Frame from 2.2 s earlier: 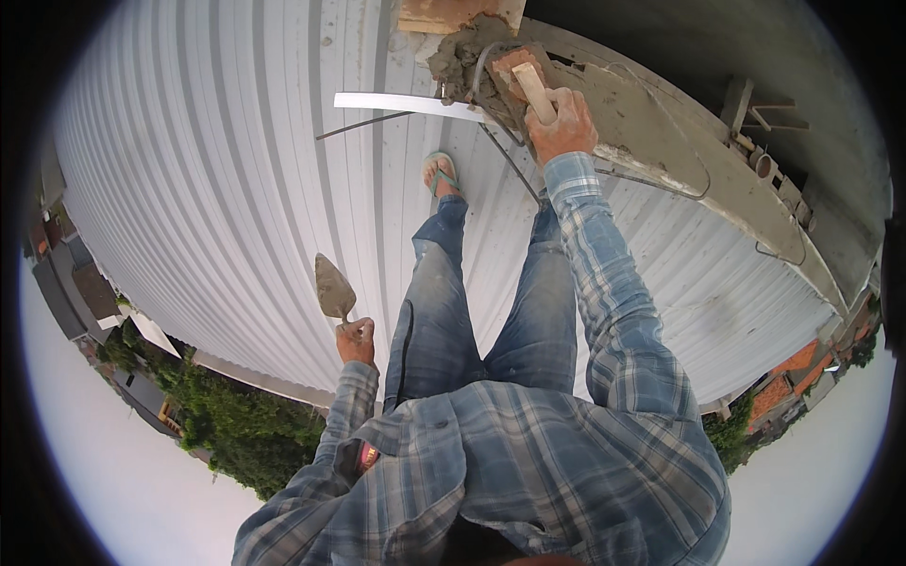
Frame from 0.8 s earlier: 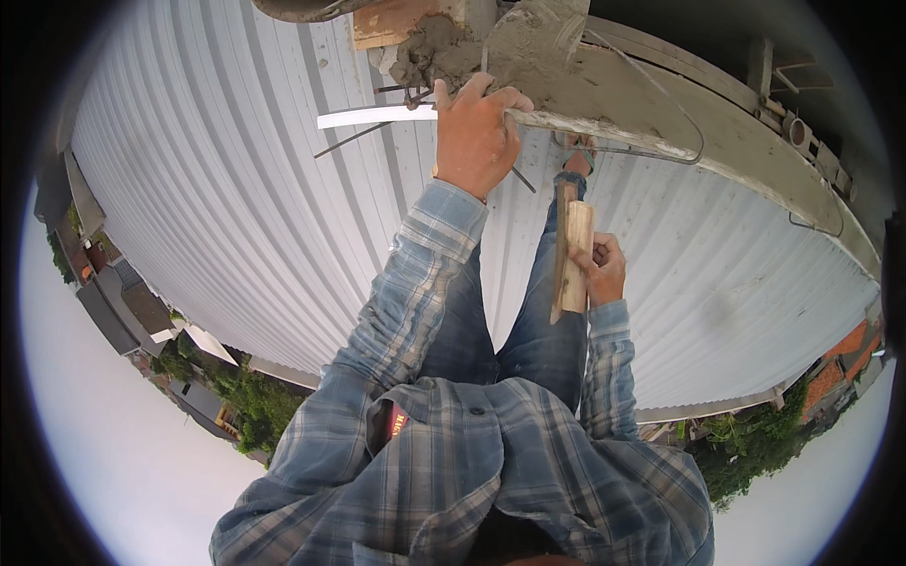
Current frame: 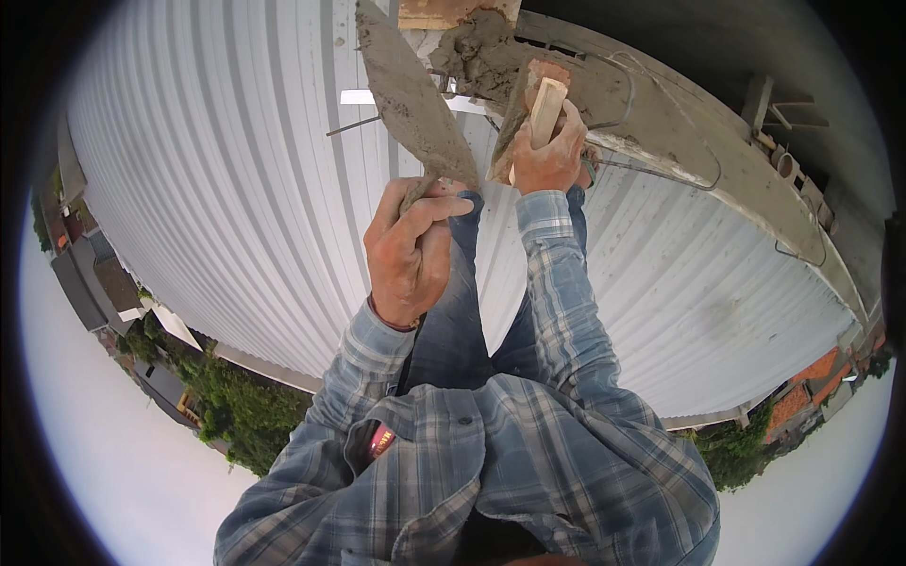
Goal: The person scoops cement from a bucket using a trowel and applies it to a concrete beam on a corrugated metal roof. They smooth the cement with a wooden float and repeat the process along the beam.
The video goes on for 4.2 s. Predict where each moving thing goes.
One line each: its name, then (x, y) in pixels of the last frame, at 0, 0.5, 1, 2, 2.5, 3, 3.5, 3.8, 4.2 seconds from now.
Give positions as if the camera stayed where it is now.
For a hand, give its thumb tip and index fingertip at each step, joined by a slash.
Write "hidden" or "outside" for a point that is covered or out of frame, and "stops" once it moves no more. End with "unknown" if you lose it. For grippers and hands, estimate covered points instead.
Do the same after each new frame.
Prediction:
pointed metal trowel: (418, 113) (301, 315) (312, 312) (320, 309) (324, 308) stops
wooden float: (535, 116) (525, 105) (519, 89) (543, 96) (501, 135) (518, 166) (548, 102) (573, 72) (561, 72)
left hand: (439, 212)/(463, 203) (330, 335)/(333, 328) (339, 341)/(341, 333) (345, 339)/(347, 330) (349, 338)/(350, 330) stops
right hand: (529, 129)/(565, 107) (519, 104)/(545, 78) (516, 93)/(544, 70) (531, 103)/(564, 90) (500, 143)/(531, 125) (502, 175)/(538, 156) (541, 109)/(576, 81) (556, 86)/(581, 61) (544, 82)/(570, 54)

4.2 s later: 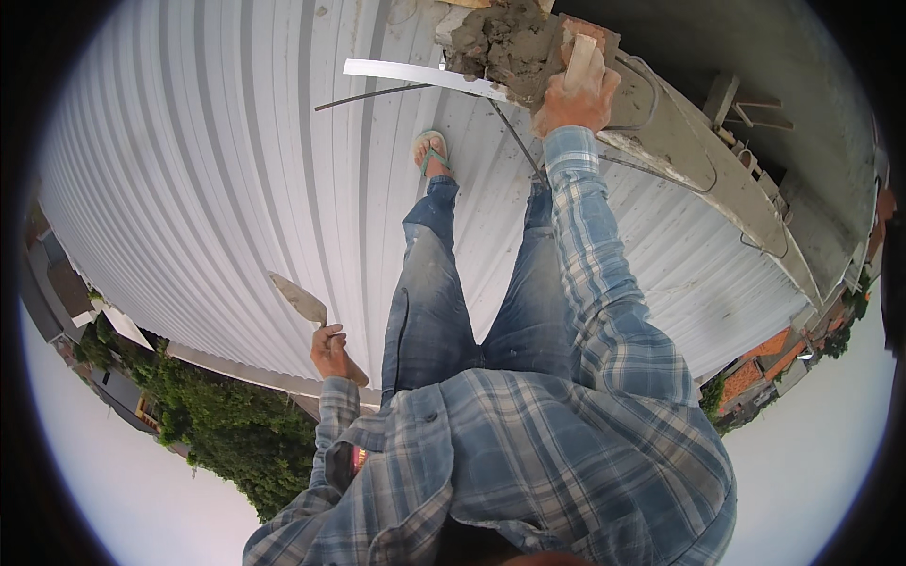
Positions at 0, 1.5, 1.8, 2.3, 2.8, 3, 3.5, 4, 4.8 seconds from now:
pointed metal trowel: (306, 304) (305, 306) (306, 301) (247, 148) (671, 64) (632, 52) (416, 59) (275, 262) (254, 276)
wooden float: (580, 68) (576, 64) (576, 72) (651, 231) (601, 269) (607, 262) (577, 113) (590, 108) (638, 124)
left hand: (335, 338)/(337, 328) (335, 337)/(336, 326) (336, 333)/(336, 323) (381, 193)/(351, 167) (642, 131)/(671, 95) (607, 109)/(638, 80) (490, 137)/(488, 106) (341, 284)/(326, 269) (306, 299)/(293, 287)
right hand: (562, 75)/(593, 52) (557, 78)/(590, 55) (556, 84)/(589, 60) (668, 237)/(667, 212) (612, 279)/(603, 262) (617, 268)/(610, 246) (592, 121)/(594, 97) (600, 110)/(602, 96) (641, 127)/(651, 118)

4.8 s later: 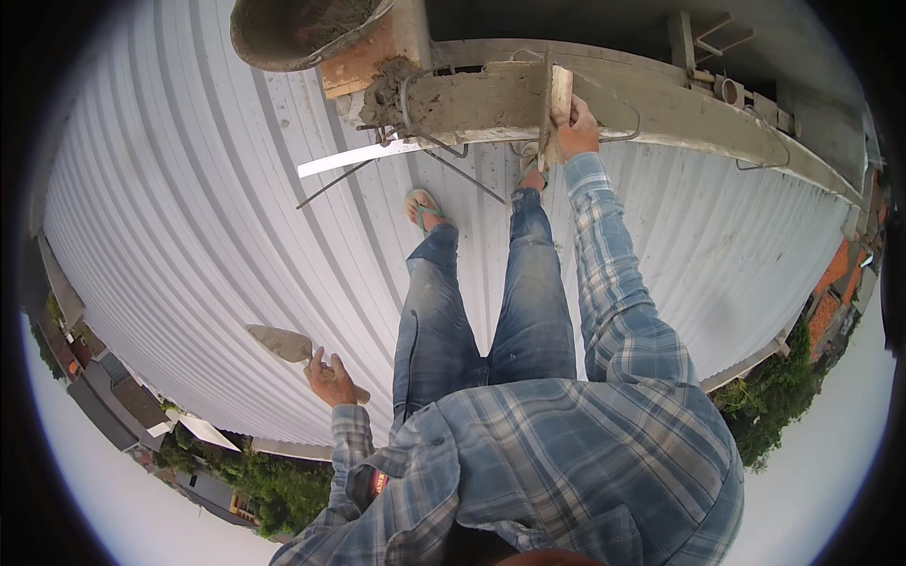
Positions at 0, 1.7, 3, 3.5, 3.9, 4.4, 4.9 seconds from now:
pointed metal trowel: (289, 347) (311, 316) (275, 344) (282, 267) (286, 177) (316, 42) (148, 130)
wooden float: (552, 108) (599, 118) (211, 246) (172, 242) (205, 228) (210, 253) (195, 144)
left hand: (335, 357)/(322, 349) (368, 332)/(352, 325) (190, 265)/(231, 220) (158, 268)/(166, 219) (188, 248)/(200, 214) (189, 263)/(202, 234) (190, 267)/(203, 237)
right hand: (553, 109)/(563, 95) (610, 121)/(607, 112) (238, 297)/(214, 271) (252, 244)/(259, 234) (208, 261)/(212, 266) (324, 195)/(330, 131) (244, 234)/(234, 162)

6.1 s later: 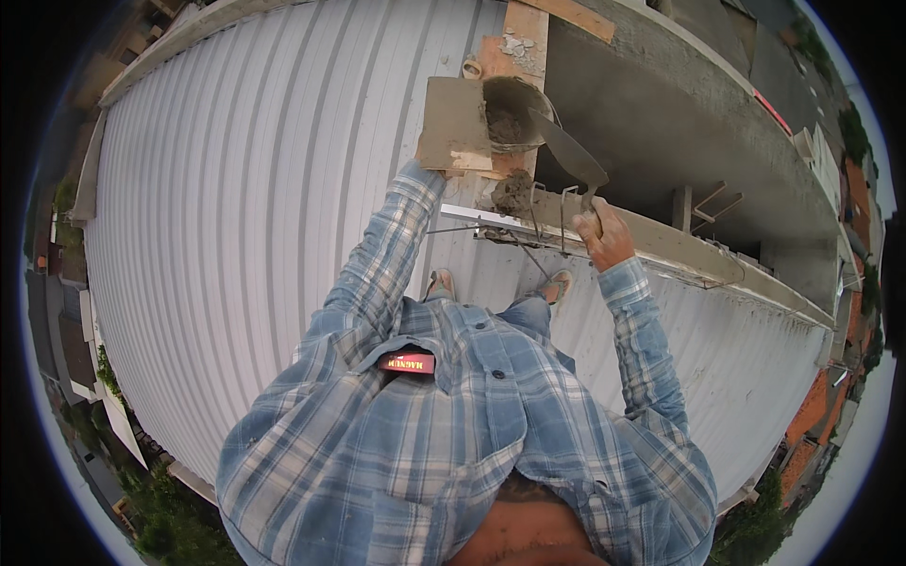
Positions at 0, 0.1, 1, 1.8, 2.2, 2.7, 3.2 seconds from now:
pointed metal trowel: (575, 160) (534, 188) (517, 166) (543, 133) (503, 115) stops
wooden float: (457, 126) (459, 126) (461, 132) (422, 123) (460, 96) (416, 142) (449, 145)
left hand: (436, 133)/(451, 130) (451, 125)/(466, 123) (441, 130)/(455, 127) (412, 125)/(429, 116) (463, 103)/(478, 98) (401, 148)/(417, 139) (428, 145)/(446, 144)
right hand: (572, 216)/(579, 205) (557, 235)/(570, 216) (530, 211)/(540, 191) (529, 190)/(530, 179) (499, 175)/(512, 169) (507, 162)/(515, 156) (522, 161)/(532, 149)

